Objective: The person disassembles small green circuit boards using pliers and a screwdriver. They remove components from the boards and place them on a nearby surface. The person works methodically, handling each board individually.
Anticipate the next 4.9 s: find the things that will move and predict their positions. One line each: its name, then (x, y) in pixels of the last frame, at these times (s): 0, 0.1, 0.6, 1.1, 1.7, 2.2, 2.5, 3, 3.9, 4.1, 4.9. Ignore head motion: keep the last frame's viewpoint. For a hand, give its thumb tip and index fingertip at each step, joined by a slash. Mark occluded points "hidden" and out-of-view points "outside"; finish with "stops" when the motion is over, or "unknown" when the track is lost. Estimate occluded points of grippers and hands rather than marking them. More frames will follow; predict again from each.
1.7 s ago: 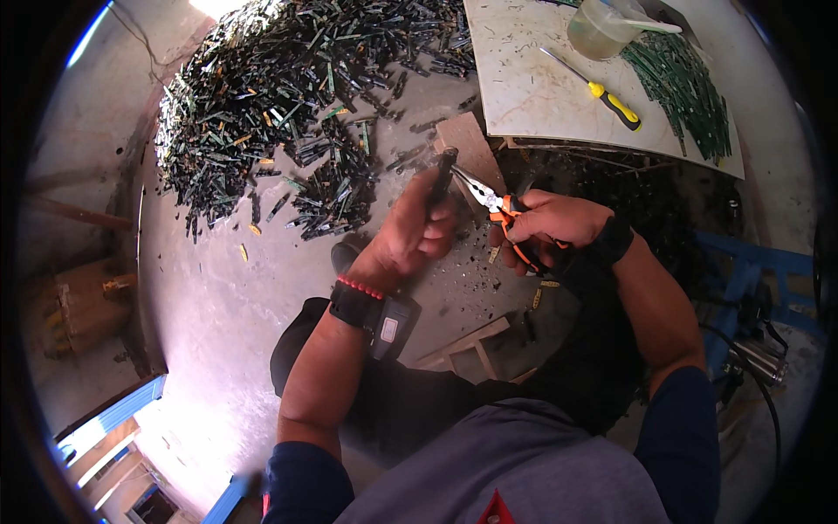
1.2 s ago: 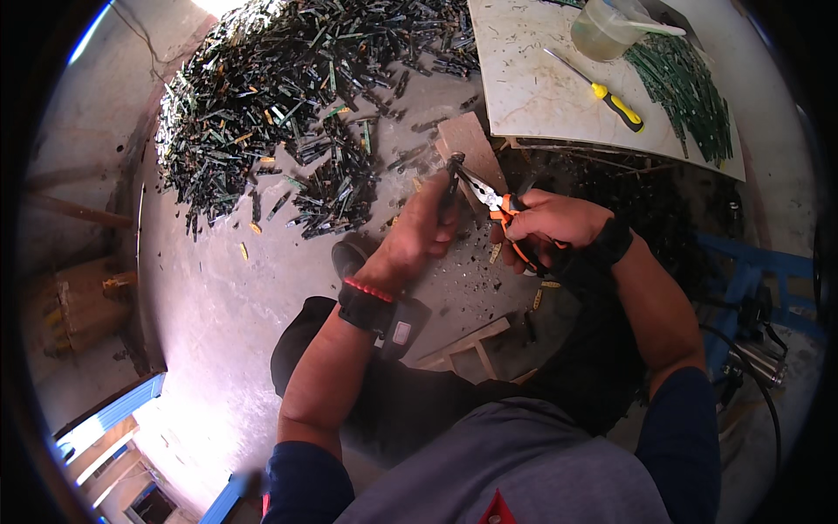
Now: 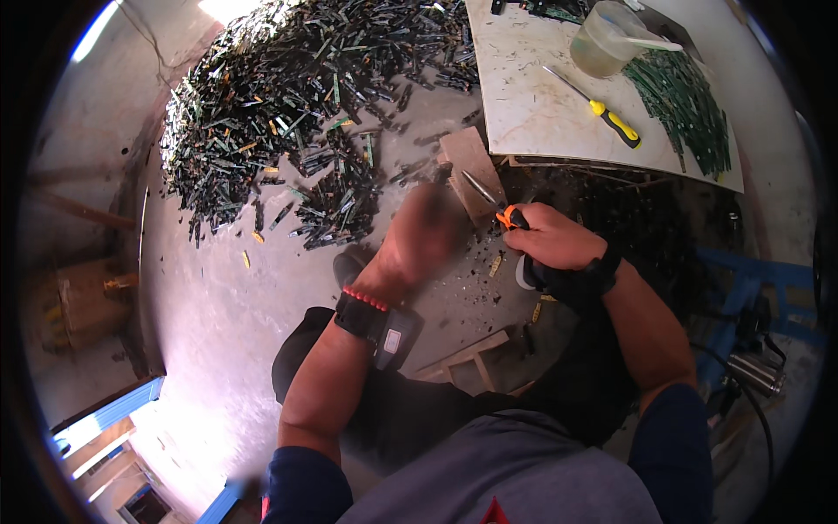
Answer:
left hand: (432, 178)/(433, 222) (440, 181)/(437, 226) (445, 183)/(439, 226) (427, 182)/(430, 223) (451, 187)/(447, 227) (456, 192)/(452, 232) (442, 183)/(443, 226) unknown
right hand: (512, 239)/(518, 243) (513, 237)/(521, 239) (501, 247)/(509, 257) (500, 249)/(505, 259) (505, 248)/(513, 253) (508, 245)/(515, 251) (507, 249)/(516, 255) (507, 246)/(515, 254) (510, 235)/(521, 237) stops

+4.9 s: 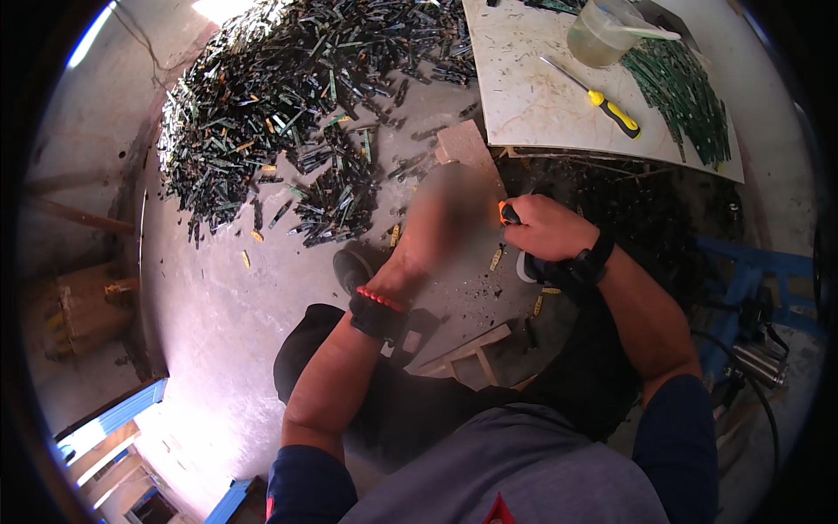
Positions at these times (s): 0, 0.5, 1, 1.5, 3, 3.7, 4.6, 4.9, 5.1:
orange-handled needle-nose pliers: (505, 211) (499, 216) (497, 218) (492, 221) (487, 218) (487, 217) (488, 214) (496, 215) (497, 219)
left hand: (457, 197)/(452, 220) (484, 211)/(480, 217) (486, 233)/(479, 193) (481, 217)/(472, 217) (435, 177)/(440, 219) (433, 177)/(440, 218) (437, 175)/(437, 220) (439, 180)/(441, 224) (442, 186)/(445, 227)
right hand: (514, 231)/(522, 234) (499, 240)/(500, 253) (497, 245)/(484, 254) (489, 243)/(479, 254) (486, 237)/(487, 254) (487, 237)/(483, 254) (489, 233)/(486, 250) (500, 236)/(496, 250) (502, 240)/(499, 255)

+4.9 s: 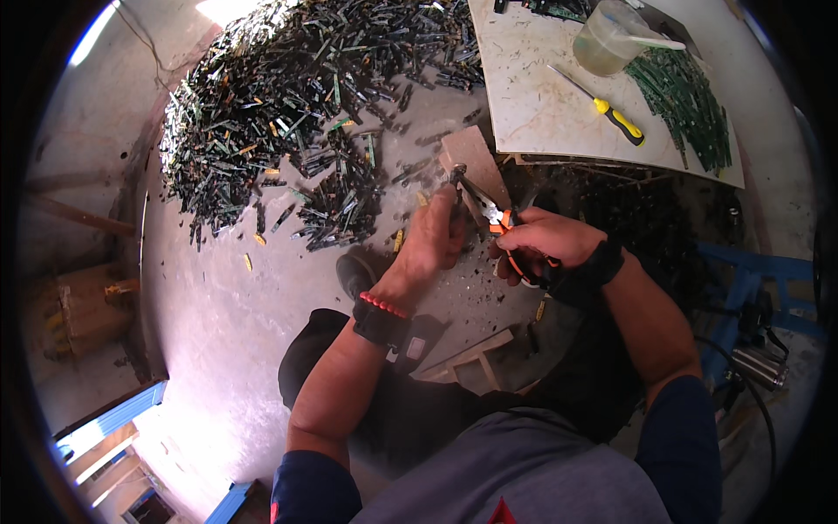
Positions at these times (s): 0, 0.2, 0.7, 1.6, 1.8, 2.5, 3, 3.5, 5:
orange-handled needle-nose pliers: (501, 221) (502, 226) (506, 228) (511, 239) (514, 241) (516, 235) (513, 234) (513, 238) (491, 239)
narrow dark circuit board strip: (456, 194) (457, 198) (460, 201) (463, 214) (467, 216) (463, 208) (461, 204) (465, 214) (459, 205)
left hand: (446, 188)/(447, 231) (449, 193)/(450, 233) (452, 193)/(450, 235) (460, 240)/(458, 226) (471, 225)/(460, 234) (456, 196)/(457, 239) (452, 193)/(451, 235) (457, 200)/(456, 245) (452, 199)/(449, 235)
right hand: (505, 243)/(501, 257) (507, 246)/(504, 261) (508, 249)/(507, 265) (513, 262)/(523, 281) (516, 264)/(524, 281) (518, 258)/(516, 274) (517, 259)/(509, 271) (518, 263)/(519, 274) (485, 254)/(482, 272)

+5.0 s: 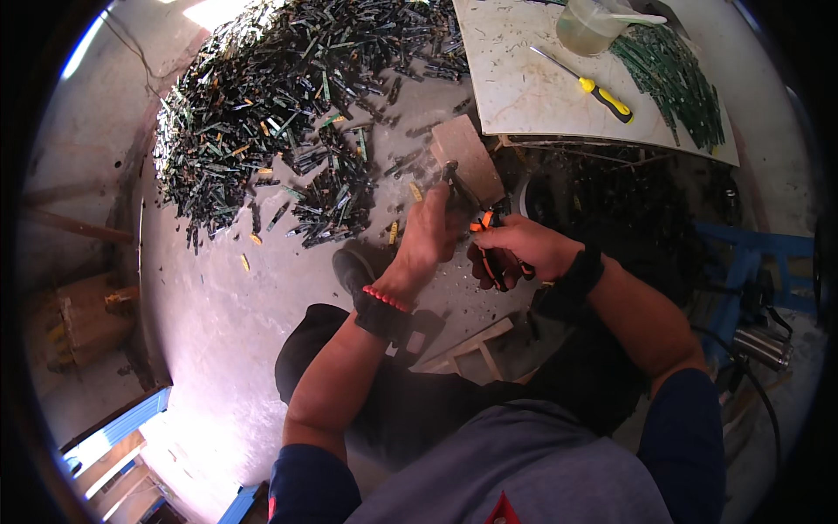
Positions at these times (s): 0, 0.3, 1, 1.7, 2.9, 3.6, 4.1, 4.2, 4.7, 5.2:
orange-handled needle-nose pliers: (483, 223) (482, 219) (494, 225) (499, 318) (502, 347) (501, 349) (502, 341) stops
narrow dark circuit board strip: (449, 190) (448, 186) (448, 198) (456, 285) (458, 331) (463, 332) stops
left hand: (442, 184)/(440, 220) (441, 183)/(440, 218) (456, 213)/(452, 227) (463, 301)/(454, 313) (450, 324)/(452, 356) (456, 324)/(457, 355) (463, 324)/(463, 355) (462, 323)/(462, 354) stops
right hand: (478, 238)/(475, 256) (477, 234)/(474, 255) (495, 246)/(495, 261) (498, 337)/(493, 345) (502, 362)/(499, 369) (501, 364)/(499, 371) (500, 353)/(500, 363) (501, 352)/(500, 363) (494, 346)/(499, 360) (494, 348)/(499, 360)

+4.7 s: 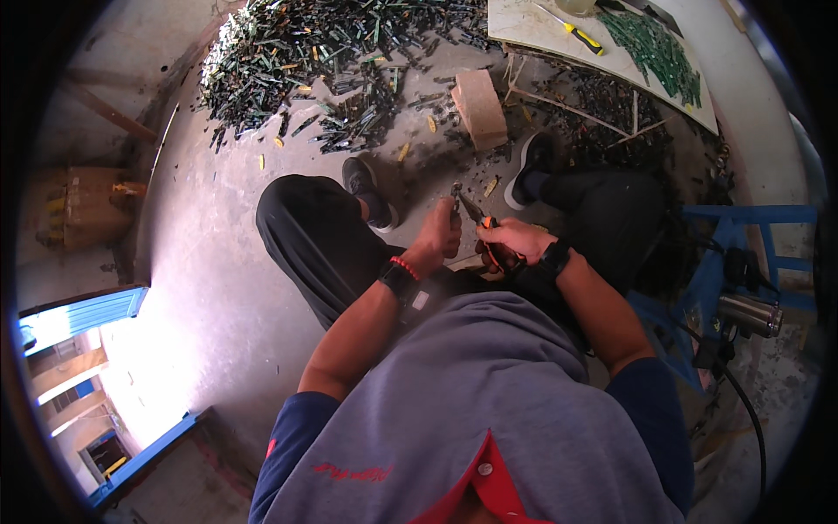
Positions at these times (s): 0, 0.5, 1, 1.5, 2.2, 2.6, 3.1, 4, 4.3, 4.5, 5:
orange-handled needle-nose pliers: (487, 224) (487, 223) (490, 205) (507, 202) (498, 210) (508, 172) stops
narrow dark circuit board strip: (454, 206) (456, 203) (449, 196) (441, 192) (448, 185) (478, 203) (482, 212) stops
left hand: (450, 197)/(445, 227) (451, 194)/(444, 224) (445, 189)/(438, 219) (436, 187)/(431, 217) (441, 184)/(440, 213) (472, 201)/(465, 230) (477, 207)/(474, 236) (474, 205)/(476, 232) stops
right hand: (478, 228)/(480, 250) (477, 230)/(480, 248) (498, 216)/(503, 207) (498, 213)/(507, 216) (490, 219)/(500, 218) (497, 173)/(489, 179) (495, 179)/(493, 175) stops

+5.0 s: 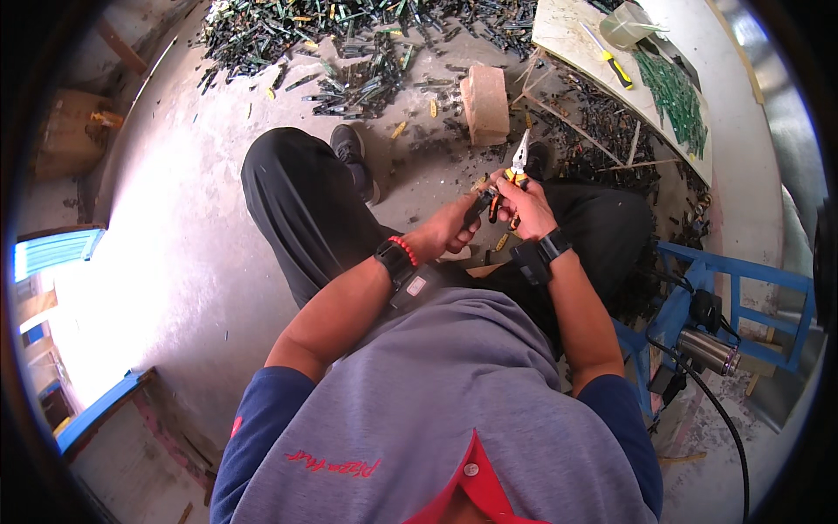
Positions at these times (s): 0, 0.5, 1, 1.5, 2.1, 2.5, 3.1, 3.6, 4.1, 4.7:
orange-handled needle-nose pliers: (515, 178) (506, 193) (491, 219) (486, 215) (470, 212) (464, 211) (499, 193) (477, 208) (468, 205) (458, 206)
narrow dark circuit board strip: (477, 207) (464, 196) (457, 188) (454, 189) (449, 188) (447, 189) (448, 188) (444, 181) stops
left hand: (472, 193)/(469, 227) (458, 180)/(456, 213) (447, 175)/(450, 210) (445, 175)/(452, 209) (438, 174)/(449, 209) (436, 174)/(448, 210) (440, 178)/(442, 211) (435, 170)/(440, 202) stops
right hand: (502, 180)/(495, 178) (511, 200)/(488, 198) (490, 238)/(487, 228) (491, 237)/(498, 225) (471, 235)/(482, 226) (462, 234)/(473, 225) (509, 199)/(512, 188) (479, 227)/(486, 210) (470, 226)/(480, 216) (455, 227)/(461, 221)

